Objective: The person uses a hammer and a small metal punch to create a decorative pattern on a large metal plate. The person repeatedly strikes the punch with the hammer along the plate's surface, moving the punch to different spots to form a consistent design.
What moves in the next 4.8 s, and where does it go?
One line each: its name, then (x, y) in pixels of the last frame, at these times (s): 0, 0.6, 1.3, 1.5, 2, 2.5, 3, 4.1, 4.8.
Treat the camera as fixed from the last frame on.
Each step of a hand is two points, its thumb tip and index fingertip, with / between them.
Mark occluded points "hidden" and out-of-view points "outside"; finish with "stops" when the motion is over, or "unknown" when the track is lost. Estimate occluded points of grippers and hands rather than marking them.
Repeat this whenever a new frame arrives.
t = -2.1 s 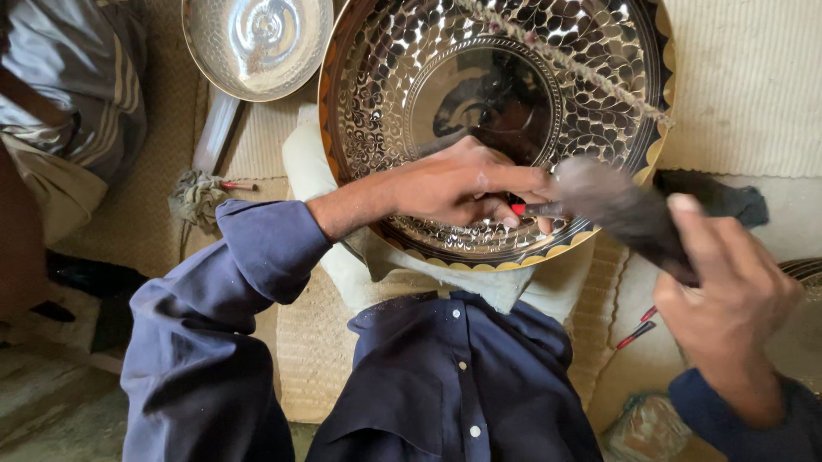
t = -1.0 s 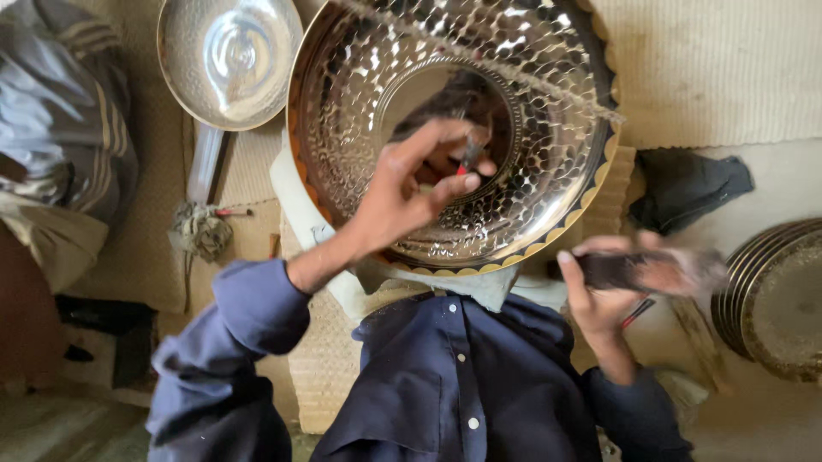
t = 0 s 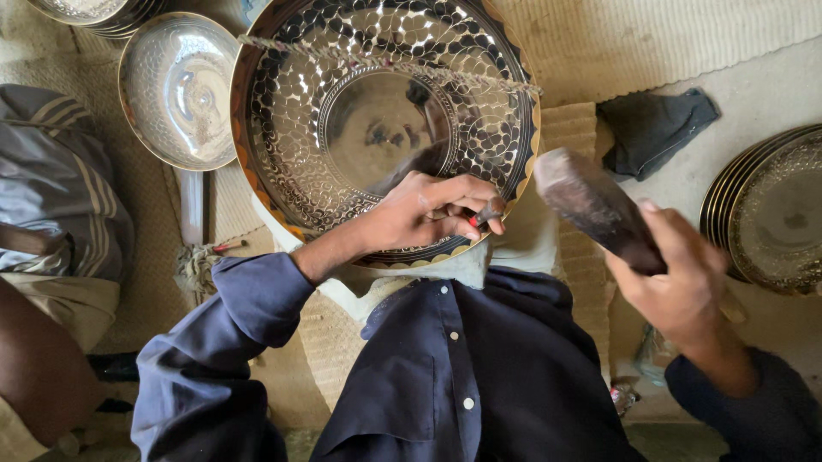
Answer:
dark wooden mallet: (600, 212) (589, 203) (622, 177) (618, 175) (579, 204) (580, 185) (546, 176) (567, 163) (628, 118)
small metal punch with red band: (484, 214) (485, 217) (488, 214) (489, 215) (487, 216) (481, 183) (477, 198) (481, 195) (474, 186)
left hand: (475, 229)/(500, 201) (472, 230)/(502, 201) (472, 225)/(499, 197) (478, 236)/(501, 198) (476, 231)/(500, 200) (476, 208)/(489, 160) (479, 216)/(486, 179) (476, 217)/(487, 169) (472, 207)/(480, 161)
right hand: (612, 246)/(650, 203) (625, 240)/(623, 181) (616, 234)/(632, 175) (627, 236)/(647, 164) (651, 228)/(620, 182) (632, 215)/(615, 158) (629, 201)/(585, 161) (632, 196)/(601, 130) (624, 198)/(633, 137)

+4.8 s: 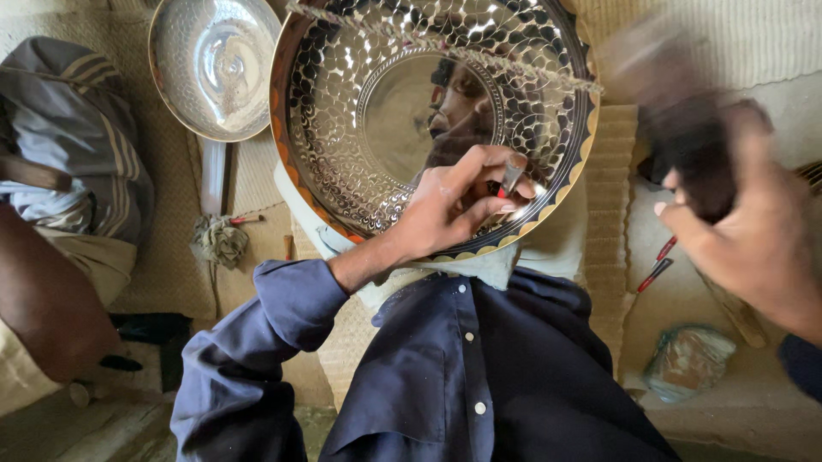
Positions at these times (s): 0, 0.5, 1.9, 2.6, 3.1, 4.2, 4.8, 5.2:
dark wooden mallet: (678, 122) (691, 111) (601, 148) (614, 143) (641, 129) (590, 159) (596, 168) (598, 168)
right hand: (663, 206)/(682, 142) (675, 175)/(718, 100) (664, 197)/(628, 122) (669, 198)/(674, 119) (678, 174)/(695, 131) (667, 200)/(622, 129) (677, 200)/(627, 137) (689, 202)/(641, 146)

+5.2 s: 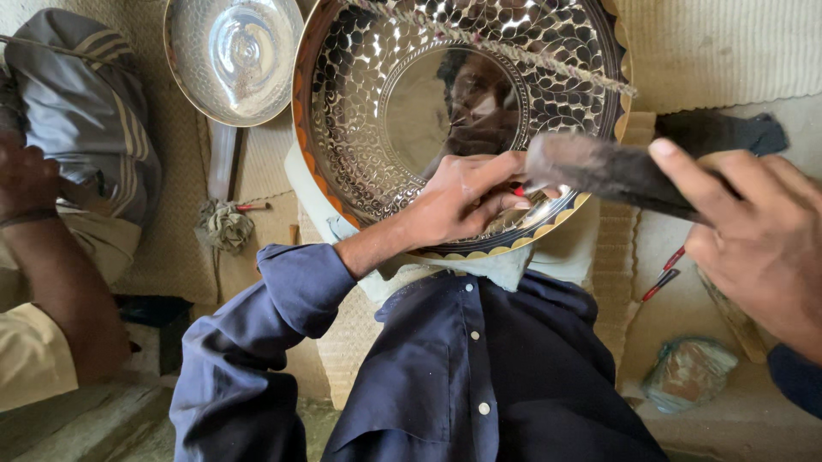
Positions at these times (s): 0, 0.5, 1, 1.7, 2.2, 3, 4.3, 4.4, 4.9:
dark wooden mallet: (620, 175) (639, 148) (633, 139) (618, 163) (692, 140) (676, 142) (688, 127) (604, 162) (649, 150)
small metal punch with red band: (527, 189) (530, 170) (534, 178) (530, 180) (532, 177) (526, 168) (535, 173) (528, 177) (537, 173)
left hand: (528, 204)/(541, 167) (525, 197)/(533, 145) (526, 202)/(540, 156) (523, 201)/(541, 158) (521, 199)/(537, 152) (524, 190)/(539, 149) (521, 193)/(544, 147) (520, 194)/(546, 155) (522, 192)/(549, 145)
right hand: (712, 214)/(669, 154) (720, 200)/(702, 133) (671, 190)/(678, 129) (692, 208)/(658, 138) (678, 207)/(707, 131) (693, 204)/(714, 148) (653, 198)/(697, 125) (692, 208)/(655, 142) (679, 205)/(703, 125)

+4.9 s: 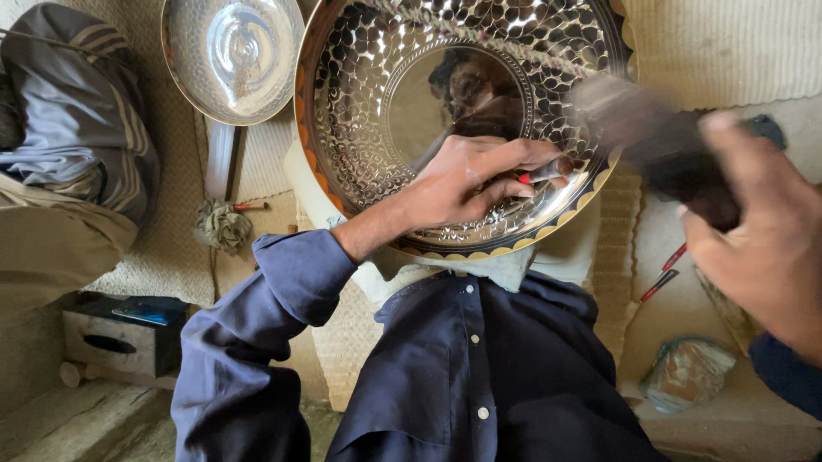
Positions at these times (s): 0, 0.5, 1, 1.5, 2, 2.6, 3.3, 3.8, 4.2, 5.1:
dark wooden mallet: (658, 149) (709, 138) (660, 153) (656, 156) (726, 203) (641, 161) (655, 155) (743, 134) (739, 131) (690, 176)
small metal punch with red band: (543, 172) (544, 172) (543, 165) (535, 135) (556, 163) (549, 166) (553, 167) (551, 167) (554, 166) (540, 124)
left hand: (528, 192)/(556, 143) (527, 190)/(558, 143) (535, 186)/(560, 142) (532, 166)/(548, 107) (540, 184)/(573, 134) (531, 188)/(569, 141) (537, 190)/(574, 141) (531, 193)/(565, 146) (536, 188)/(566, 149) (543, 152)/(552, 100)
right hand: (687, 205)/(715, 124) (707, 201)/(740, 120) (722, 219)/(718, 143) (649, 211)/(716, 152) (628, 237)/(732, 208) (687, 205)/(734, 160) (690, 214)/(708, 147) (693, 210)/(743, 139) (715, 214)/(726, 147) (644, 213)/(733, 175)

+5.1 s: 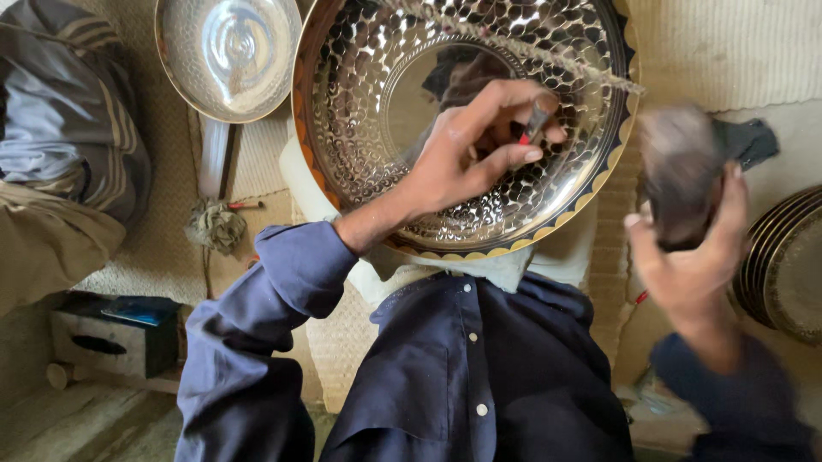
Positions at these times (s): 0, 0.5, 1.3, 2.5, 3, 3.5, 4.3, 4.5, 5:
dark wooden mallet: (681, 177) (678, 201) (761, 214) (669, 204) (765, 194) (813, 236) (793, 274) (676, 192) (756, 179)
small metal punch with red band: (536, 123) (558, 166) (569, 186) (564, 187) (567, 187) (569, 177) (574, 181) (573, 174) (579, 169)
left hand: (538, 151)/(547, 100) (541, 189)/(576, 133) (541, 197)/(595, 164) (543, 202)/(592, 164) (543, 205)/(593, 162) (546, 197)/(584, 152) (545, 195)/(593, 156) (554, 189)/(598, 147) (559, 191)/(595, 148)
right hand: (636, 214)/(722, 175) (602, 247)/(664, 217) (700, 251)/(781, 207) (713, 253)/(761, 198) (716, 249)/(785, 174) (719, 234)/(760, 225) (715, 265)/(790, 227) (705, 250)/(744, 200) (713, 243)/(742, 179)

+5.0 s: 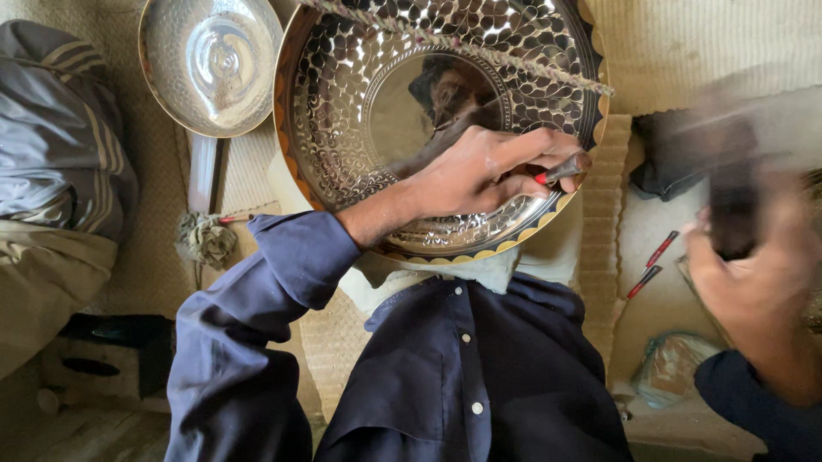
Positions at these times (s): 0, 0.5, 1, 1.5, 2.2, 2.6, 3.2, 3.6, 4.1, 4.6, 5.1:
dark wooden mallet: (730, 173) (670, 171) (737, 166) (760, 160) (659, 177) (741, 252) (699, 224) (792, 255) outside (696, 208) (769, 203)
small metal punch with red band: (561, 171) (558, 171) (559, 168) (561, 166) (553, 174) (524, 127) (575, 159) (579, 187) (585, 188) stops
left hand: (544, 192)/(575, 150) (543, 188)/(577, 144) (543, 191)/(573, 145) (536, 187)/(576, 145) (539, 193)/(574, 148) (527, 148)/(543, 109) (551, 190)/(602, 133) (551, 203)/(615, 166) (554, 205)/(622, 170) (555, 205)/(623, 175) (559, 197)/(631, 169)
right hand: (693, 236)/(716, 175) (713, 227)/(747, 172) (702, 221)/(731, 195) (710, 228)/(739, 158) (706, 230)/(726, 183) (617, 228)/(734, 198) (600, 258)/(653, 225) (659, 265)/(746, 246) (717, 253)/(812, 258) (713, 257)/(741, 210) (707, 248)/(798, 185)

